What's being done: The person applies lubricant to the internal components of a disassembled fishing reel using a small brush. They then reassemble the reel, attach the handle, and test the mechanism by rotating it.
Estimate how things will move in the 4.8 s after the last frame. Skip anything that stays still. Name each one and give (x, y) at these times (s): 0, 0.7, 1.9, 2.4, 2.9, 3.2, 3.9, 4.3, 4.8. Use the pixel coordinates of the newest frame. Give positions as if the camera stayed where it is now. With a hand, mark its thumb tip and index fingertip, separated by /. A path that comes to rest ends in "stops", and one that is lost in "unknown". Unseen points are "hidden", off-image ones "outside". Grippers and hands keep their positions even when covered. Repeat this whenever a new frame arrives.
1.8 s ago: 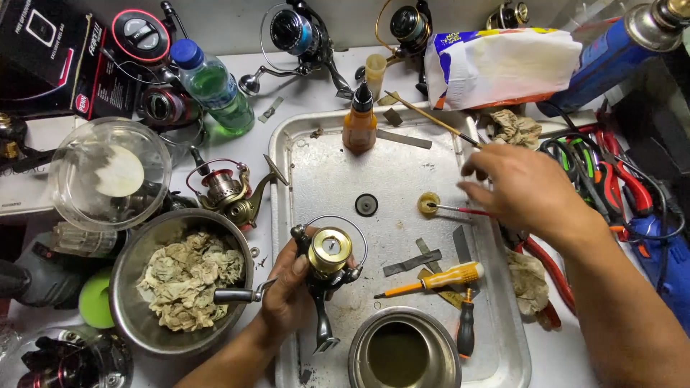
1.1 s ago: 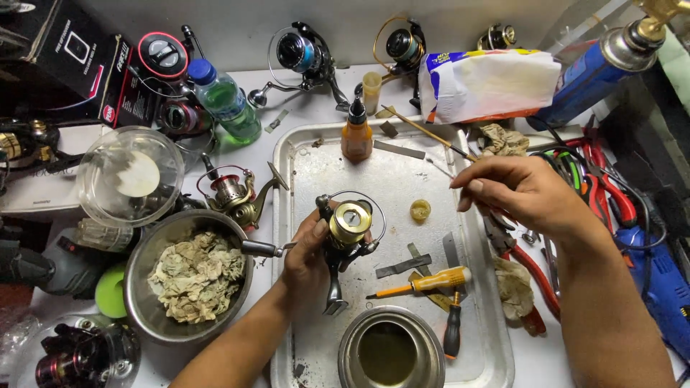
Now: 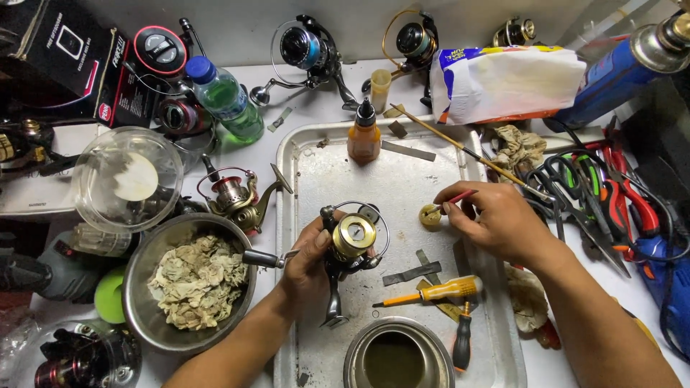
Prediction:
black spinning reel with gold spool: (350, 244) (357, 277) (363, 279) (365, 280) (361, 281) (359, 280) (367, 281) (373, 285) (364, 284)
small red-handled brush: (453, 200) (448, 248) (428, 266) (421, 301) (428, 268) (425, 298) (419, 295) (425, 251) (424, 256)
left hand: (324, 234)/(355, 222) (334, 275)/(366, 255) (341, 278)/(367, 261) (345, 277)/(370, 260) (338, 279)/(366, 261) (339, 276)/(368, 261) (348, 280)/(371, 259) (359, 286)/(377, 260) (345, 282)/(369, 262)
right hand: (448, 204)/(437, 200) (438, 254)/(426, 245) (413, 277)/(406, 271) (399, 300)/(391, 292) (413, 275)/(409, 269) (402, 300)/(392, 280) (392, 294)/(404, 285) (400, 251)/(417, 267) (414, 261)/(404, 262)

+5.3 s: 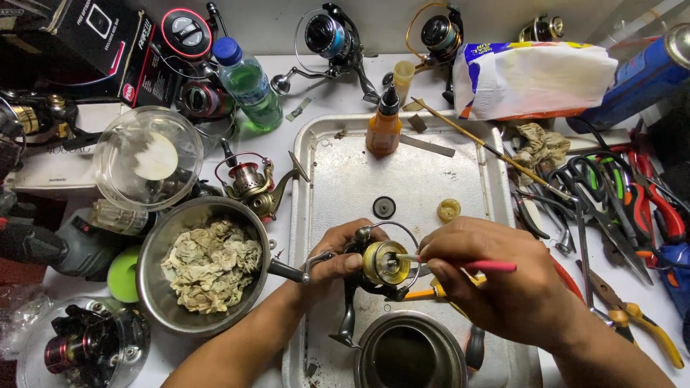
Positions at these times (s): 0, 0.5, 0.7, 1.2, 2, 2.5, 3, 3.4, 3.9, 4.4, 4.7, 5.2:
black spinning reel with gold spool: (379, 266) (376, 260) (382, 262) (375, 262) (376, 260) (373, 257) (353, 251) (365, 270) (357, 254) (331, 226) (334, 236) (349, 265)
small red-handled brush: (455, 263) (450, 281) (451, 266) (447, 237) (456, 250) (497, 239) (465, 253) (463, 268) (493, 244) (413, 197) (393, 189) (420, 194)
round black drag knob: (383, 207) (383, 207) (383, 207) (383, 207) (383, 207) (383, 207) (383, 207) (383, 207) (383, 207) (383, 207) (378, 209) (401, 206)
left hand: (359, 261)/(385, 248) (356, 256)/(380, 239) (363, 260)/(382, 242) (354, 256)/(384, 245) (357, 254)/(384, 244) (350, 249)/(379, 235) (333, 232)/(369, 250) (346, 255)/(382, 248) (333, 230)/(372, 232) (297, 197)/(348, 202) (294, 206)/(345, 209) (334, 218)/(371, 219)
right hand: (435, 267)/(424, 256) (416, 279)/(421, 263) (421, 264)/(435, 265) (436, 243)/(420, 239) (433, 255)/(428, 244) (481, 234)/(476, 241) (444, 258)/(435, 241) (443, 274)/(428, 263) (475, 245)/(461, 232) (400, 220)/(395, 195) (383, 227)/(384, 197) (397, 221)/(400, 199)

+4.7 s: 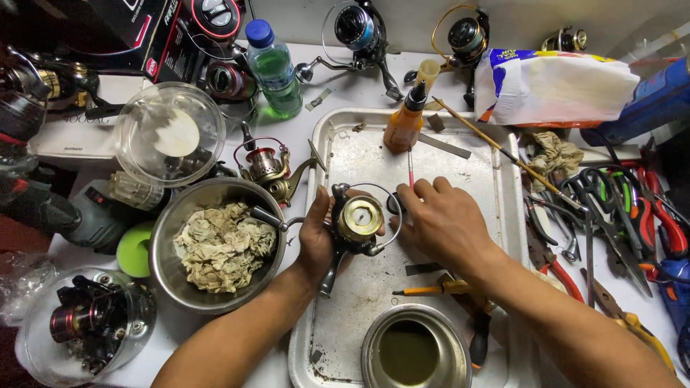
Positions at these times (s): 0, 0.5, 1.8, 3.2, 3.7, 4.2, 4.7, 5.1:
black spinning reel with gold spool: (356, 225) (370, 254) (376, 291) (375, 279) (378, 283) (379, 285) (376, 289) (382, 289)
small red-handled brush: (412, 185) (442, 191) (456, 214) (486, 193) (489, 233) (476, 233) (478, 236) (468, 255)
round black drag knob: (396, 204) (423, 202) (403, 234) (393, 222) (397, 226) (397, 227) (398, 235) (401, 233)
left hand: (319, 193)/(368, 200) (359, 207)/(393, 212) (390, 235)/(424, 241) (378, 224)/(414, 233) (382, 225)/(417, 235) (383, 229)/(418, 238) (383, 231)/(416, 250) (385, 232)/(417, 246)
right hand: (399, 222)/(402, 193) (417, 216)/(422, 195) (422, 251)/(424, 218) (480, 192)/(484, 198) (481, 238)/(461, 227) (466, 238)/(449, 228) (470, 239)/(451, 228) (454, 259)/(439, 250)

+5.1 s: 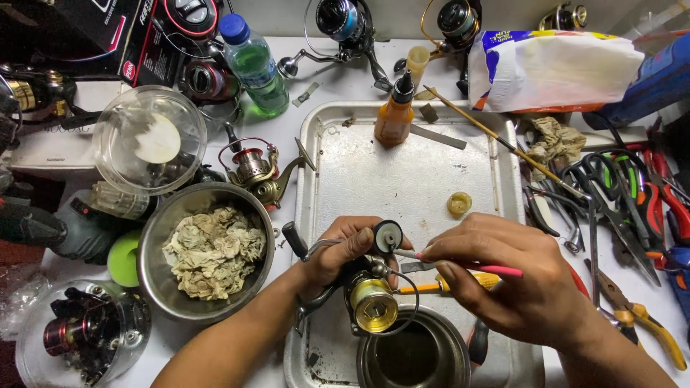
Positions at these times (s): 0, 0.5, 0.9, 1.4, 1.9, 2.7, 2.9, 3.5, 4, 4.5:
black spinning reel with gold spool: (371, 295) (371, 298) (365, 299) (368, 298) (381, 296) (387, 299) (387, 300) (381, 299) (376, 296) (372, 297)
small red-handled brush: (456, 262) (455, 257) (462, 249) (480, 250) (418, 215) (420, 223) (421, 224) (447, 214) (449, 266) (460, 255)
round black drag knob: (388, 236) (390, 238) (386, 240) (388, 237) (395, 240) (400, 245) (400, 244) (397, 235) (390, 228) (388, 230)
left hand: (371, 236)/(408, 248) (374, 239)/(398, 254) (370, 236)/(405, 259) (370, 240)/(406, 247) (385, 243)/(401, 242) (390, 250)/(394, 252) (391, 250)/(398, 253) (385, 243)/(407, 241) (379, 243)/(413, 228) (375, 242)/(413, 229)
right hand: (441, 267)/(425, 256) (439, 263)/(422, 250) (455, 250)/(439, 246) (469, 254)/(441, 245) (393, 258)/(396, 219) (400, 261)/(393, 226) (406, 255)/(396, 225) (432, 242)/(418, 208) (437, 276)/(411, 254) (448, 264)/(419, 252)

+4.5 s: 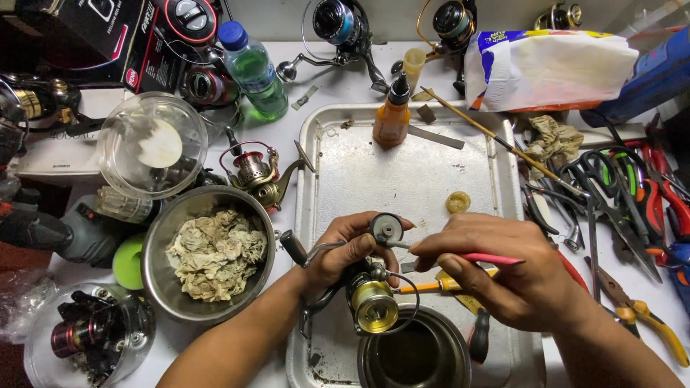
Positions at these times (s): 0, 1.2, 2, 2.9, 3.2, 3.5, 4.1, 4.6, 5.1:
small red-handled brush: (455, 253) (485, 222) (479, 242) (465, 265) (474, 252) (418, 238) (467, 209) (593, 134) (503, 229)
left hand: (372, 242)/(411, 229) (374, 247)/(410, 243) (372, 247)/(411, 245) (374, 246)/(410, 242) (378, 247)/(406, 242) (381, 248)/(401, 240) (382, 245)/(405, 235) (369, 242)/(409, 227) (370, 237)/(408, 224)
right hand: (443, 262)/(415, 250) (480, 220)/(451, 224) (465, 242)/(443, 237) (453, 266)/(429, 261) (461, 258)/(431, 243) (396, 269)/(397, 247) (439, 230)/(441, 221) (545, 184)/(560, 109) (471, 316)/(462, 217)

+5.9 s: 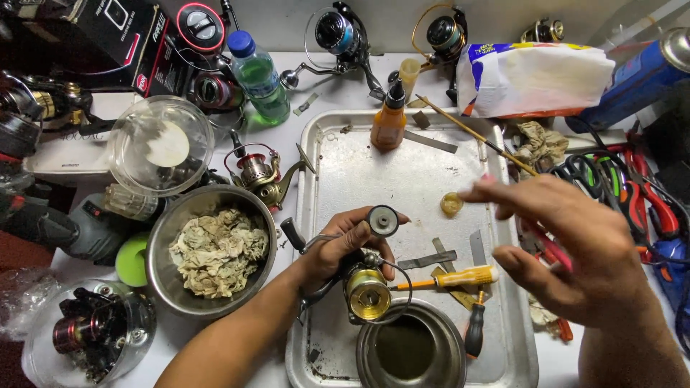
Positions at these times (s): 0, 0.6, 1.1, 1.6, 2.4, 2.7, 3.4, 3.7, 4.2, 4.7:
black spinning reel with gold spool: (365, 286) (361, 266) (362, 266) (362, 269) (363, 298) (377, 270) (381, 246) (382, 247) (371, 246) (372, 247)
small red-handled brush: (528, 224) (503, 184) (495, 210) (495, 210) (497, 217) stops
round black drag knob: (382, 221) (370, 206) (369, 206) (370, 208) (388, 236) (428, 223) (417, 245) (416, 244) (402, 248) (406, 245)
left hand: (369, 229)/(407, 220) (354, 212)/(394, 204) (349, 209)/(391, 202) (352, 211)/(392, 204) (376, 242)/(404, 246) (368, 214)/(394, 221) (365, 213)/(368, 214) (367, 221)/(368, 215) (354, 194)/(367, 208) (352, 213)/(354, 209)
right hand: (497, 250)/(483, 184) (516, 201)/(505, 169) (504, 220)/(506, 198) (502, 222)/(505, 197) (397, 254)/(381, 219) (428, 246)/(423, 203) (419, 266)/(412, 229) (419, 267)/(406, 224) (417, 263)/(393, 219) (410, 259)/(416, 252)

